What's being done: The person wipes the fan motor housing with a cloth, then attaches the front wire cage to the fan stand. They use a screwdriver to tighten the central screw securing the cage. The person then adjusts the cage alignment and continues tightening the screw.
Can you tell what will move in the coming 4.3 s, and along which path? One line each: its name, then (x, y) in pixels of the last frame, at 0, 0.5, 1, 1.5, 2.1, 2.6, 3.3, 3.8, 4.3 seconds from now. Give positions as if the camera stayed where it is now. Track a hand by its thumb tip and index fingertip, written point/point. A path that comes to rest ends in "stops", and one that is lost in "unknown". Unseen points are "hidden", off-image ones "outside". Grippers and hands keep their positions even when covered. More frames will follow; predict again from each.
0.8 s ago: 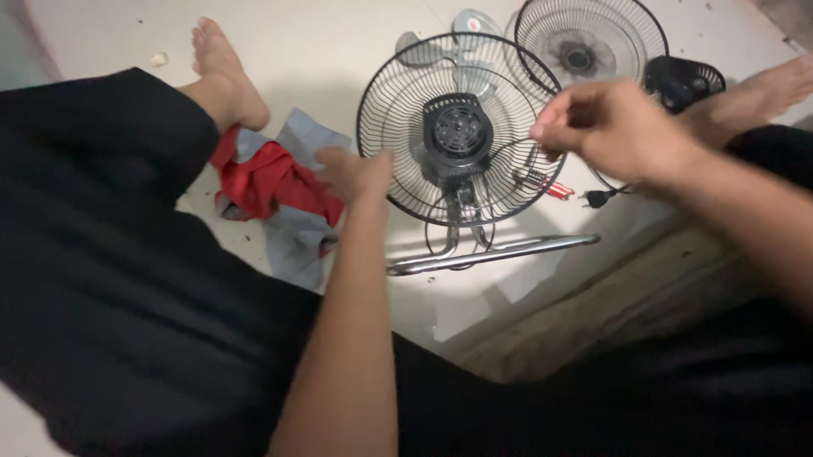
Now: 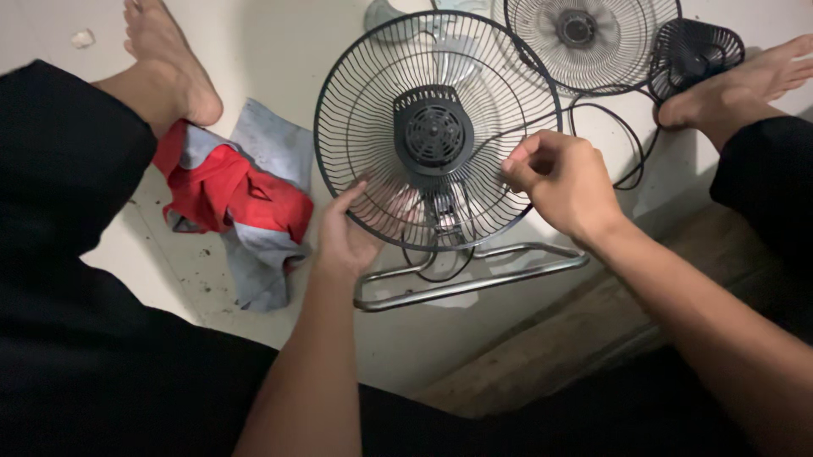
black wire fan cage on motor and stand: (437, 131) (433, 132) (433, 130) (427, 120) (422, 111) (414, 109) stops
small screw: (504, 174) (503, 189) (512, 178) (484, 149) (460, 162) (443, 166) (446, 163) (443, 158) (438, 156)
left hand: (362, 183)/(379, 173) (376, 192)/(381, 171) (390, 199)/(398, 182) (393, 202)/(383, 169) (399, 196)/(383, 167) (398, 195)/(391, 168) stops
right hand: (510, 165)/(512, 169) (506, 182)/(513, 185) (522, 168)/(526, 170) (493, 154)/(488, 147) (465, 164)/(466, 156) (459, 170)/(450, 163) (451, 163)/(454, 160) (446, 155)/(456, 161) (443, 161)/(448, 156)

